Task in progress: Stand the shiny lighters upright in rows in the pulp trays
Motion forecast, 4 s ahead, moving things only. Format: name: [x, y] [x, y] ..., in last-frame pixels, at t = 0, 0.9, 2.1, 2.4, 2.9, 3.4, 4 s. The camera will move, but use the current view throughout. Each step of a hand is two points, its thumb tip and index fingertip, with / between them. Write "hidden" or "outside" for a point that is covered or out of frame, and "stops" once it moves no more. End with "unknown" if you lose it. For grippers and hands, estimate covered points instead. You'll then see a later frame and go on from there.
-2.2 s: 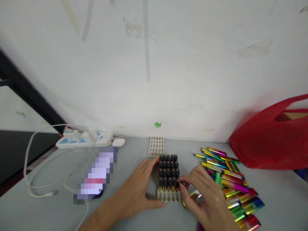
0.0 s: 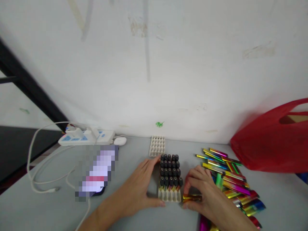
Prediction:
gold and silver lighter: [192, 198] [194, 177] [201, 182] [195, 179] [191, 182] [192, 187] [191, 184]
right hand: [181, 204]/[185, 197] [194, 173]/[183, 166] [199, 167]/[204, 196] [189, 169]/[196, 190] [184, 173]/[191, 194] [187, 170]/[188, 196] [184, 173]/[190, 195]

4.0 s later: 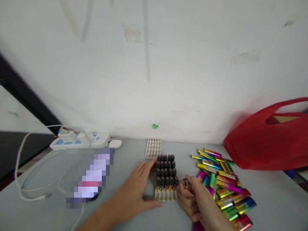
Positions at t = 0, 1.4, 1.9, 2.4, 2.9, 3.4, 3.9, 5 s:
gold and silver lighter: [187, 185] [164, 205] [162, 202] [162, 199] [160, 193] stops
magenta and gold lighter: [200, 178] [200, 178] [200, 178] [200, 178] [200, 178] [200, 178] [200, 178] [185, 177]
right hand: [180, 174]/[185, 196] [161, 222]/[165, 202] [158, 212]/[164, 204] [159, 213]/[161, 199] [166, 198]/[161, 187] [168, 201]/[157, 191] [181, 188]/[174, 181] [184, 177]/[182, 168]

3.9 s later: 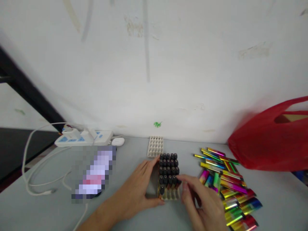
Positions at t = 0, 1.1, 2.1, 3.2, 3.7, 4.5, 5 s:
magenta and gold lighter: [203, 178] [187, 177] [189, 175] hidden [194, 184] [194, 183] [192, 185]
right hand: [184, 188]/[177, 180] [187, 177]/[185, 168] [188, 178]/[186, 163] unknown

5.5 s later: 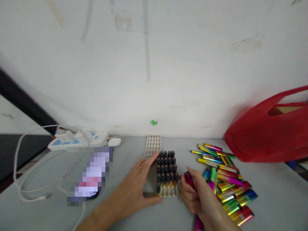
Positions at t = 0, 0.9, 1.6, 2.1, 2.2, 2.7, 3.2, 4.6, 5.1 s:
magenta and gold lighter: [189, 180] [190, 181] [190, 179] [180, 188] [175, 194] [169, 197] [164, 190] stops
magenta and gold lighter: [199, 223] [199, 223] [199, 223] [199, 223] [199, 223] [199, 223] [199, 223] [199, 223] [194, 208]
right hand: [184, 165]/[189, 189] [184, 169]/[189, 191] [187, 164]/[186, 186] [178, 192]/[172, 186] [168, 199]/[167, 190] [162, 201]/[162, 194] [163, 197]/[164, 185] unknown

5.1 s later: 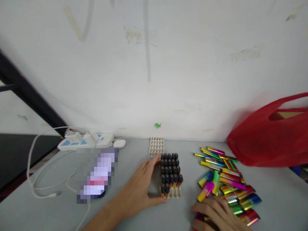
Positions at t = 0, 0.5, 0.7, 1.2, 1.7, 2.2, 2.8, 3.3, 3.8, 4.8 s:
magenta and gold lighter: [198, 209] [193, 192] [190, 185] [191, 176] [197, 171] [194, 178] [196, 178] [196, 179] [194, 181] [193, 181]

